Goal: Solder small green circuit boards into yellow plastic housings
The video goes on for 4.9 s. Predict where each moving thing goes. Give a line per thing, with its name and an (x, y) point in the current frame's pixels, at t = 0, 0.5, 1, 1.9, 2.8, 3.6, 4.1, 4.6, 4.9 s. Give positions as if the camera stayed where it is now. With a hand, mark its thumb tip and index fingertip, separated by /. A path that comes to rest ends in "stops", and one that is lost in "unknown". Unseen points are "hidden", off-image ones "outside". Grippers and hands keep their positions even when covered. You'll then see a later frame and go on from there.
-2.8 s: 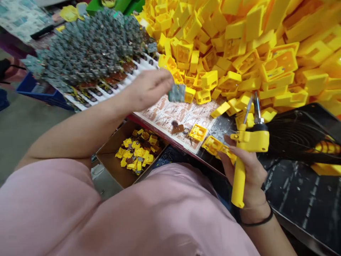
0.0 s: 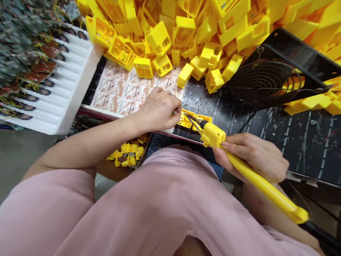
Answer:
yellow soldering gun: (213, 135) (224, 135) (230, 136) (213, 141) (213, 142) (226, 124) (234, 113) (226, 109) (227, 109)
yellow plastic housing: (185, 75) (185, 75) (185, 75) (185, 75) (185, 75) (185, 75) (185, 75) (187, 73) (184, 110)
left hand: (178, 112)/(176, 115) (178, 116)/(179, 108) (176, 114)/(176, 119) (177, 114)/(174, 117) (177, 114)/(174, 117) (178, 114)/(174, 118) (179, 123)/(187, 106) (183, 79)/(181, 63) (175, 116)/(190, 108)
right hand: (213, 145)/(222, 151) (221, 142)/(235, 131) (227, 144)/(252, 129) (216, 152)/(224, 157) (213, 151)/(222, 156) unknown

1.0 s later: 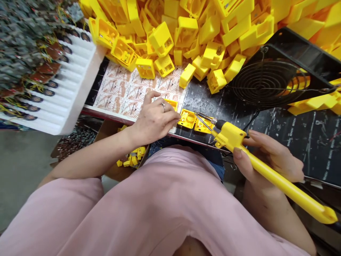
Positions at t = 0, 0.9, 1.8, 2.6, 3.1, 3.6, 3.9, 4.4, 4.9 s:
yellow soldering gun: (231, 137) (215, 142) (214, 143) (228, 124) (236, 113) (228, 109) (228, 109) (231, 110) (208, 106)
yellow plastic housing: (187, 75) (187, 75) (187, 75) (187, 75) (187, 75) (187, 73) (185, 110) (189, 113) (190, 116)
yellow plastic housing: (145, 68) (145, 68) (145, 68) (145, 68) (145, 68) (145, 68) (145, 68) (145, 68) (152, 76)
left hand: (178, 115)/(177, 119) (178, 114)/(175, 117) (179, 114)/(175, 118) (179, 114)/(175, 118) (180, 123)/(188, 107) (184, 79)/(182, 63) (176, 116)/(191, 108) (194, 123)/(193, 104) (149, 77)/(154, 65)
right hand: (229, 144)/(254, 129) (218, 153)/(226, 158) (215, 151)/(224, 156) unknown

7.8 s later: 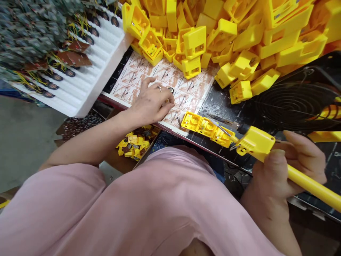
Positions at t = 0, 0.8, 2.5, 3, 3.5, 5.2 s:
yellow soldering gun: (256, 143) (229, 147) (236, 145) (235, 143) (235, 142) (258, 136)
left hand: (171, 103)/(171, 104) (179, 118)/(177, 122) (166, 104)/(158, 111) (170, 110)/(169, 110) (181, 114)/(181, 116) (165, 84)/(168, 87)
right hand: (266, 148)/(287, 134) (228, 157)/(245, 150) (232, 153)/(252, 141) unknown

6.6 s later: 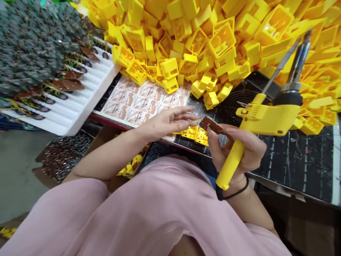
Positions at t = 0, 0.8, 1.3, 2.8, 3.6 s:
yellow soldering gun: (268, 119) (204, 116) hidden (221, 146) (220, 152)
left hand: (194, 128)/(199, 111) (178, 124)/(178, 126) (180, 123)/(178, 125) (180, 123)/(177, 124) (180, 127)/(176, 132)
right hand: (206, 133)/(229, 128) (186, 136)/(188, 126) unknown

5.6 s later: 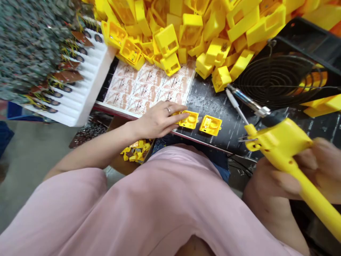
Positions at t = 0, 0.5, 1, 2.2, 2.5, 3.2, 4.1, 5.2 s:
yellow soldering gun: hidden (246, 133) (233, 112) (225, 103) (221, 106) (218, 108) (233, 112) (229, 107)
yellow plastic housing: hidden hidden (182, 103) (199, 117) (195, 118) (196, 118) (202, 120) (200, 118)
yellow plastic housing: (166, 41) (167, 39) (186, 85) (175, 108) (174, 114) stops
yellow plastic housing: (171, 65) (171, 65) (166, 78) (166, 78) (169, 80) (156, 100) (170, 114) (170, 114)
left hand: (175, 126)/(186, 113) (177, 74)/(179, 22) (174, 110)/(188, 103) (173, 113)/(193, 101) (175, 95)/(182, 73) (160, 111)/(168, 93) (96, 40)/(93, 33) (137, 56)/(138, 64)

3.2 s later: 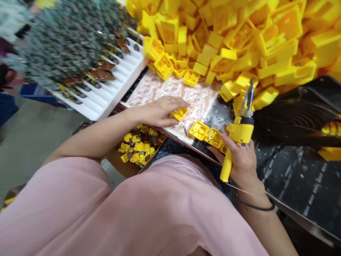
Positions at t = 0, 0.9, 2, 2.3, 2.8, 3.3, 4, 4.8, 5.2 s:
yellow soldering gun: (240, 133) (256, 141) (254, 136) (228, 120) (207, 115) (219, 115) (225, 128) (239, 149) (217, 145)
yellow plastic housing: (225, 147) (234, 152) (230, 149) (237, 149) stops
yellow plastic housing: (215, 138) (221, 140) (220, 139) (213, 139) hidden hidden hidden (219, 140) (219, 140)
yellow plastic housing: (199, 130) (199, 130) (199, 130) (201, 133) (196, 134) (203, 135) stops
yellow plastic housing: (180, 113) (190, 128) stops
green circuit board with brown back: hidden hidden (165, 97) (165, 97) (163, 112) (162, 125) (165, 119) hidden hidden
green circuit board with brown back: hidden hidden (171, 68) (166, 73) (159, 81) (152, 89) stops
left hand: (181, 123)/(190, 107) (136, 50)/(133, 44) (170, 71)/(169, 77) (162, 85)/(165, 81) (174, 95)/(173, 97) (166, 118)/(169, 114) (167, 112)/(172, 113) (183, 120)/(184, 120) (184, 120)/(184, 120)
right hand: (214, 144)/(220, 132) (228, 144)/(238, 131) (217, 144)/(223, 135) (198, 140)/(203, 129) (191, 137)/(189, 124) (193, 136)/(196, 125) (203, 139)/(203, 137) (241, 159)/(260, 143) (213, 155)/(220, 162)

